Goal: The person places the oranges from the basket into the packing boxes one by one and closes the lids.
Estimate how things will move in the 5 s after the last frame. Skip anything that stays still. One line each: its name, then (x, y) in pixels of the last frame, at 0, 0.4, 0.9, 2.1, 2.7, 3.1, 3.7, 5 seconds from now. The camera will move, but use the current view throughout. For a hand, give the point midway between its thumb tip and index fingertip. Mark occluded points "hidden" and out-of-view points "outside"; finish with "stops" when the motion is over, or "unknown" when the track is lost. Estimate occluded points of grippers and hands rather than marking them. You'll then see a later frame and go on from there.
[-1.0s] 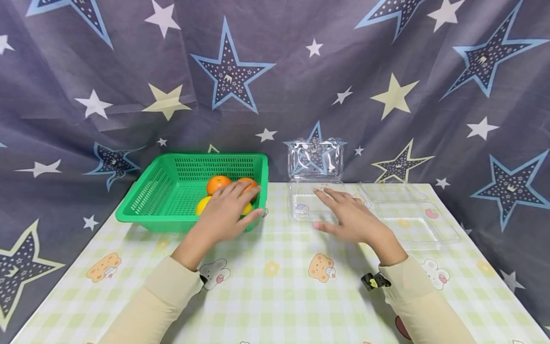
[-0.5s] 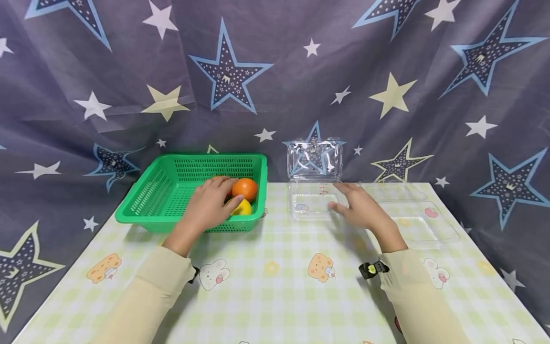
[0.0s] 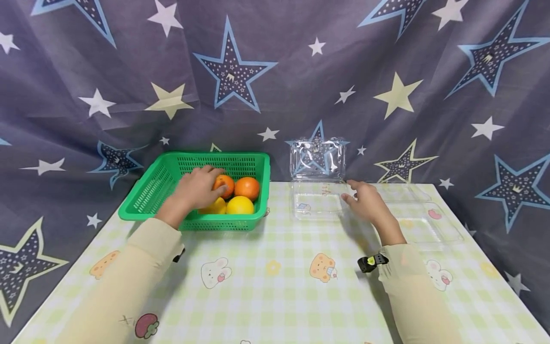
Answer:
reddish orange: (223, 185) (223, 185) (223, 185) (227, 185) (226, 182) (224, 175) (237, 166) (301, 176)
left hand: (220, 179) (212, 176) (211, 177) (228, 184) (227, 183) (226, 176) (240, 166) (304, 178)

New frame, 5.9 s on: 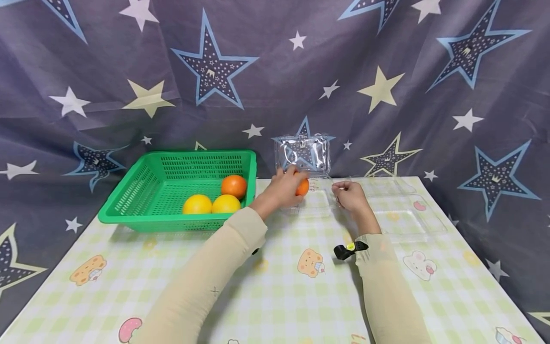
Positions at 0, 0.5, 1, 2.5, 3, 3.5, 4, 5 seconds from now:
left hand: (300, 187) (300, 191) (299, 190) (262, 181) (240, 183) (230, 196) (229, 204) (230, 201)

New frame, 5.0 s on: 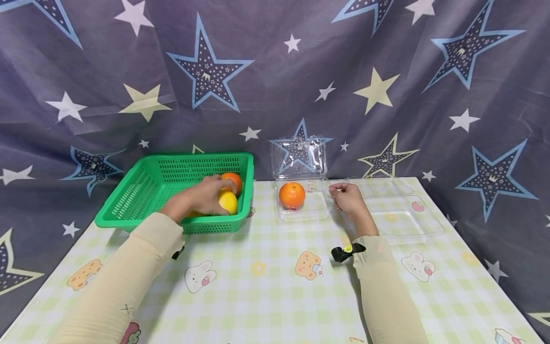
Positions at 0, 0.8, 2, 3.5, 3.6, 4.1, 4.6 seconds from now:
yellow orange: (226, 202) (221, 191) (269, 171) (317, 193) stops
left hand: (227, 204) (223, 193) (270, 175) (317, 194) stops

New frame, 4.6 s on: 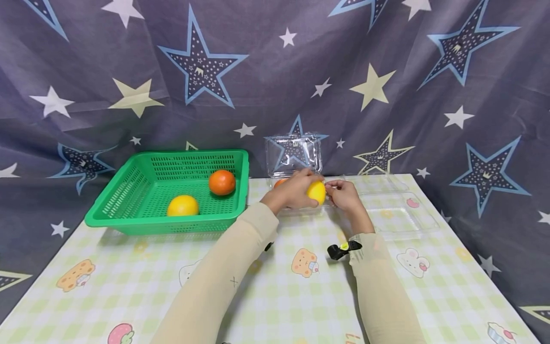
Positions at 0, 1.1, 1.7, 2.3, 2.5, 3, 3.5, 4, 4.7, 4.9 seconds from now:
left hand: (314, 190) (310, 189) (292, 164) (274, 155) (271, 155) (264, 156) (264, 158) (263, 157) (264, 148) (265, 147)

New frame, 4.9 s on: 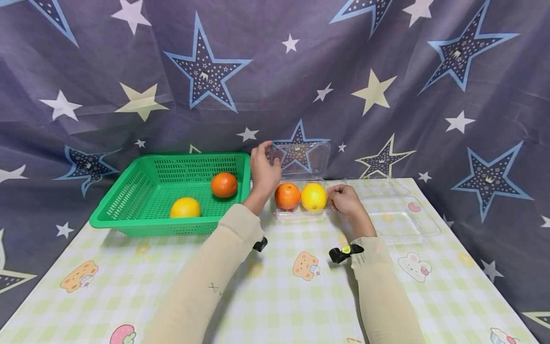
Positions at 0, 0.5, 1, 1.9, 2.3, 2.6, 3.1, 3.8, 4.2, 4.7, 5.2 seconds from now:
clear plastic clamshell box: (302, 180) (302, 184) (303, 188) (302, 191) (302, 194) (301, 197) stops
left hand: (268, 150) (269, 154) (270, 161) (272, 173) (273, 180) (273, 187) (272, 197) (273, 210) stops
right hand: (321, 191) (321, 191) (322, 189) (322, 168) (322, 175) (323, 184) (322, 196) (322, 205) (322, 207) stops

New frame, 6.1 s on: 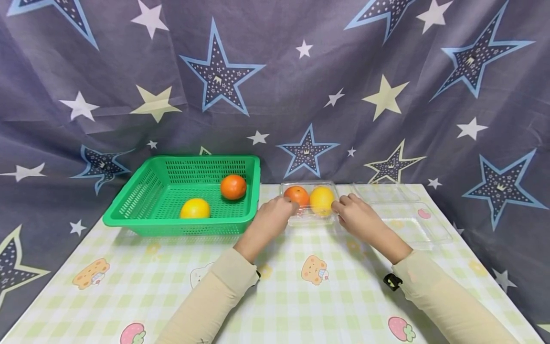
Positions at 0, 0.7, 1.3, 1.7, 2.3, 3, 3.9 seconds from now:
left hand: (283, 212) (285, 212) (286, 213) (284, 208) (286, 205) (285, 200) (285, 197)
right hand: (330, 211) (331, 212) (327, 212) (325, 207) (318, 205) (316, 199) (322, 195)

